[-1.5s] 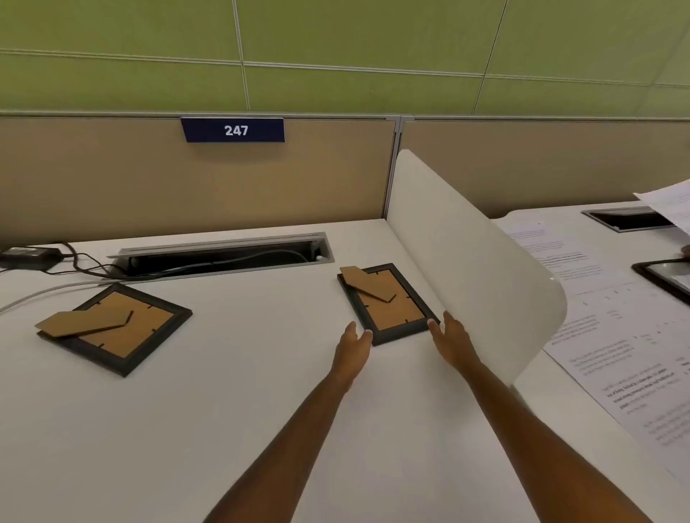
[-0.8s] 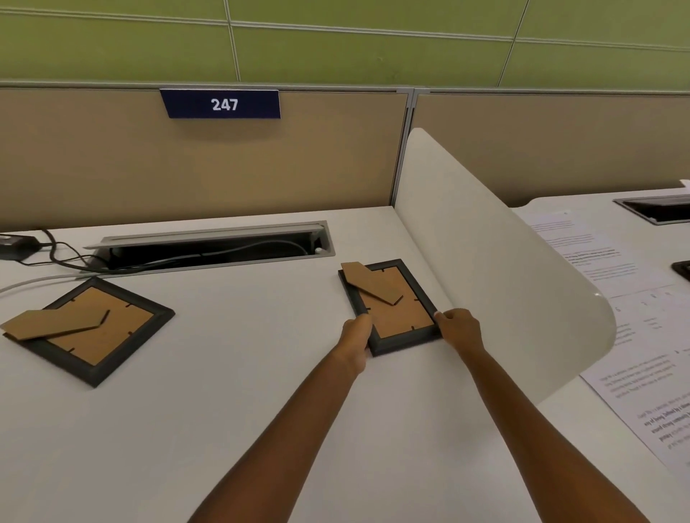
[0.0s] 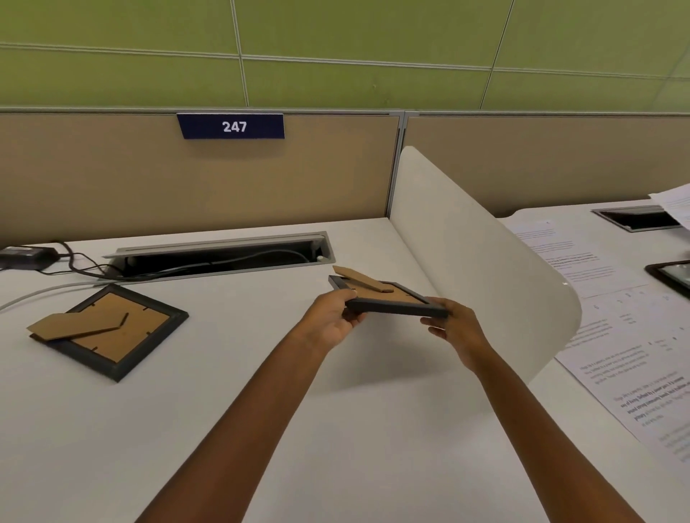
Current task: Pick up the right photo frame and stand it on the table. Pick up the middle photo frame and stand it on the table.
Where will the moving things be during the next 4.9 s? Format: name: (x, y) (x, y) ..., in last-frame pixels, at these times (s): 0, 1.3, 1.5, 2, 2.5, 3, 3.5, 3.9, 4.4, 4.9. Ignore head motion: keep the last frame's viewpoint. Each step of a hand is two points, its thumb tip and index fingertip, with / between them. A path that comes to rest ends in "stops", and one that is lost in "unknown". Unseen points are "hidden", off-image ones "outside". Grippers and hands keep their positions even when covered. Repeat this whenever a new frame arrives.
dark wooden photo frame with birthday picture: (389, 297) (320, 325) (317, 332) stops
dark wooden photo frame with pastel flower picture: (111, 330) (111, 330) (111, 330) (111, 330) (111, 330) (111, 330) (111, 330) (109, 330) (105, 336) (83, 329)
left hand: (359, 295)/(357, 294) (239, 293)/(277, 309) (245, 301)/(285, 304) (248, 306)/(284, 310) (232, 321)/(244, 314) (145, 365)/(118, 331) (94, 379)/(62, 363) (91, 363)/(78, 350) (62, 369)/(57, 356) (11, 355)/(26, 352)
right hand: (431, 313)/(422, 300) (364, 319)/(356, 311) (360, 324)/(352, 317) (359, 330)/(351, 321) (374, 317)/(383, 298) (226, 326)/(223, 305) (151, 341)/(176, 312) (153, 322)/(183, 306) (162, 328)/(166, 342) (148, 312)/(145, 325)

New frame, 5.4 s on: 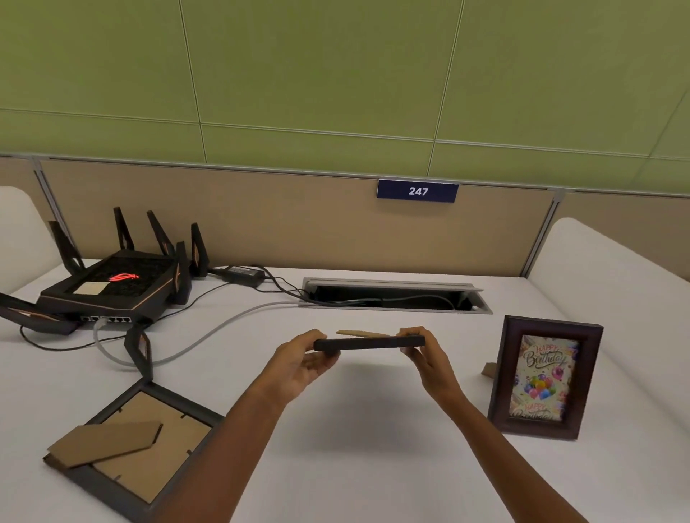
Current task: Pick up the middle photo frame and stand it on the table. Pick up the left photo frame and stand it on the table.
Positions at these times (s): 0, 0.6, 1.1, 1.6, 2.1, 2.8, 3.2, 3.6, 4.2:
dark wooden photo frame with pastel flower picture: (369, 342) (401, 345) (422, 365) (428, 369) stops
left hand: (325, 336)/(328, 341) (332, 320)/(359, 353) (360, 332)/(384, 342) (366, 338)/(398, 345) (372, 379)/(370, 387) (368, 429)/(361, 400) (343, 446)/(340, 409) (237, 453)/(231, 418) outside/(163, 444)
right hand: (404, 347)/(398, 339) (434, 341)/(431, 332) (453, 357)/(452, 348) (454, 365)/(452, 356) (454, 385)/(457, 369) (450, 432)/(467, 402) (453, 448)/(465, 420) (302, 440)/(303, 410) (208, 433)/(224, 407)

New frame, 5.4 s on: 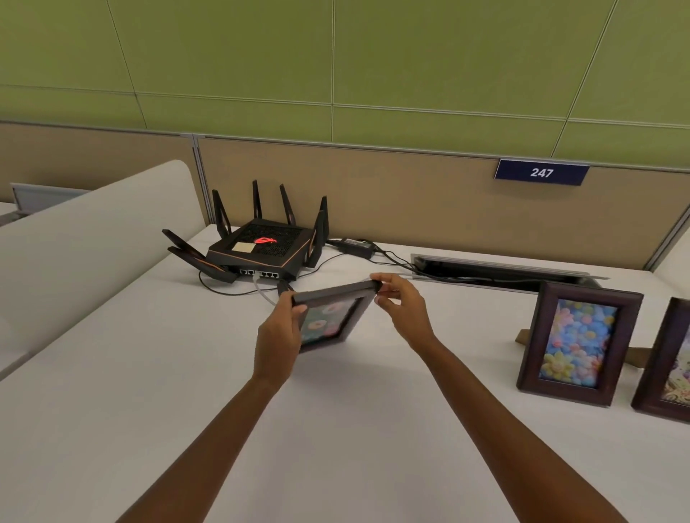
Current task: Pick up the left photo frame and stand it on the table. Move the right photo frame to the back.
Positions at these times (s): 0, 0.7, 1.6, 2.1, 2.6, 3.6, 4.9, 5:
dark wooden photo frame with birthday picture: (677, 367) (677, 367) (677, 367) (677, 367) (677, 367) (677, 367) outside outside
dark wooden photo frame with donut picture: (331, 316) (402, 321) (445, 324) stops
left hand: (294, 303)/(295, 303) (353, 265)/(362, 273) (395, 294)/(421, 302) (407, 291)/(430, 302) (402, 298)/(426, 307) (508, 371)/(502, 338) (658, 390)/(623, 365) (656, 388)/(629, 372)
right hand: (381, 299)/(372, 277) (436, 321)/(432, 319) (477, 327)/(473, 322) (477, 335)/(475, 327) (475, 334)/(471, 329) (553, 393)/(550, 373) outside outside

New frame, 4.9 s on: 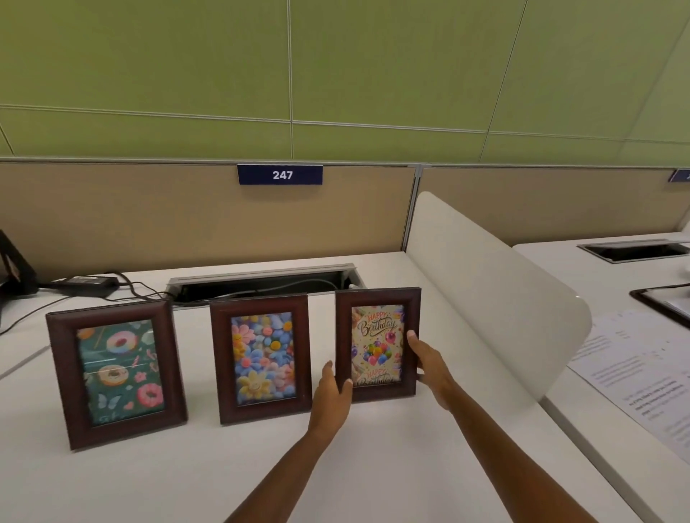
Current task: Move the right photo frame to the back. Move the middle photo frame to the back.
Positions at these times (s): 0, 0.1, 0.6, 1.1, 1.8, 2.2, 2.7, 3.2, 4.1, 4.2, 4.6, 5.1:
dark wooden photo frame with birthday picture: (377, 345) (376, 344) (385, 333) (418, 279) stops
dark wooden photo frame with pastel flower picture: (263, 358) (263, 358) (263, 358) (263, 358) (263, 358) (263, 358) (263, 358) (263, 358) (265, 354) (266, 345) (251, 303) (231, 301)
left hand: (347, 379)/(330, 360) (348, 377)/(338, 364) (353, 361)/(351, 352) (388, 298)/(386, 294) (395, 296)/(391, 293) (397, 312)/(380, 299) (391, 354)/(379, 332) (364, 392)/(376, 355) (226, 373)/(218, 356) (224, 364)/(217, 349) (216, 319)/(206, 306) (214, 319)/(188, 307)
right hand: (405, 333)/(395, 340) (397, 338)/(391, 339) (403, 338)/(394, 328) (431, 288)/(425, 277) (432, 287)/(428, 278) (431, 304)/(446, 294) (431, 354)/(435, 339) (368, 362)/(366, 355) (284, 353)/(279, 344) (283, 346)/(278, 336) (266, 306)/(265, 298) (248, 304)/(248, 297)

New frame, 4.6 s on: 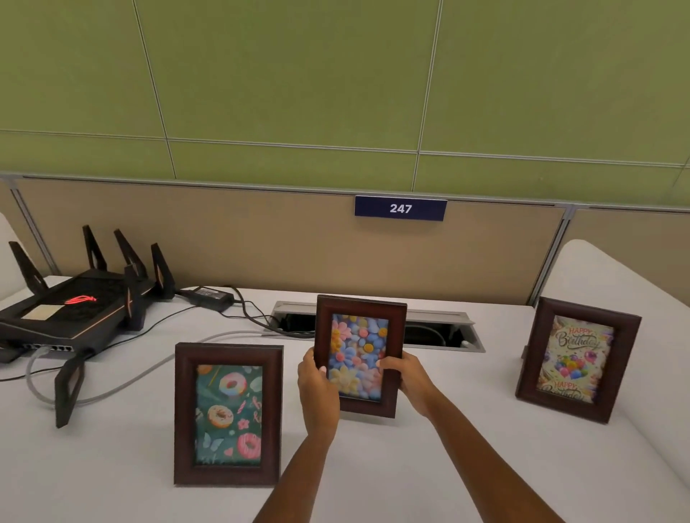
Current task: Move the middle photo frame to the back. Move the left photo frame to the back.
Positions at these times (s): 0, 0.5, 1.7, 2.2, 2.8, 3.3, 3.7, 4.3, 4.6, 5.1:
dark wooden photo frame with pastel flower picture: (358, 356) (335, 346) (329, 339) stops
dark wooden photo frame with donut picture: (229, 414) (229, 414) (229, 414) (229, 414) (229, 414) (230, 414) (231, 425) (139, 402) (50, 374) outside
left hand: (320, 368)/(311, 350) (316, 363)/(293, 344) (326, 395)/(295, 388) (341, 435)/(331, 421) (224, 486)/(228, 462) (178, 442)/(184, 418) (170, 434)/(187, 424) (51, 403)/(115, 412) outside/(45, 356) outside
right hand: (374, 362)/(372, 351) (352, 351)/(352, 341) (358, 372)/(380, 356) (385, 435)/(388, 418) (318, 467)/(321, 448) (266, 438)/(282, 416) (275, 428)/(286, 409) (183, 399)/(190, 383) (96, 366)/(104, 352) outside

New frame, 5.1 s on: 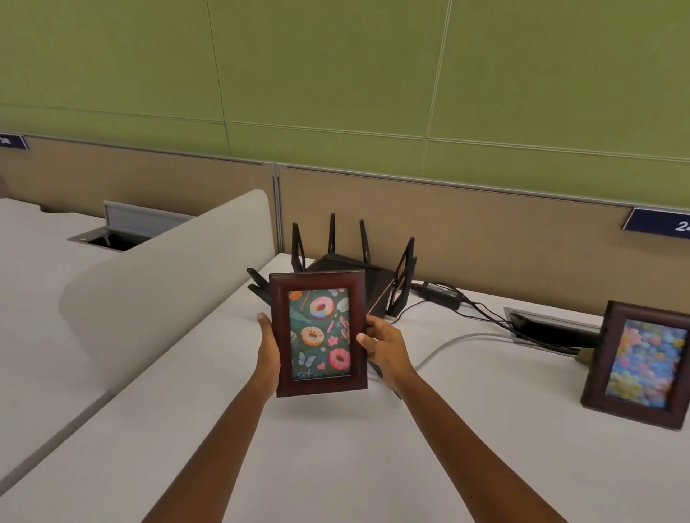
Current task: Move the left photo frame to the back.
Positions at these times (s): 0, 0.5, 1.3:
dark wooden photo frame with donut picture: (319, 333) (293, 335) (292, 333)
left hand: (264, 317)/(304, 319) (242, 319)/(278, 323) (244, 336)/(246, 340)
right hand: (360, 333)/(354, 322) (328, 335)/(324, 324) (331, 350)/(329, 337)

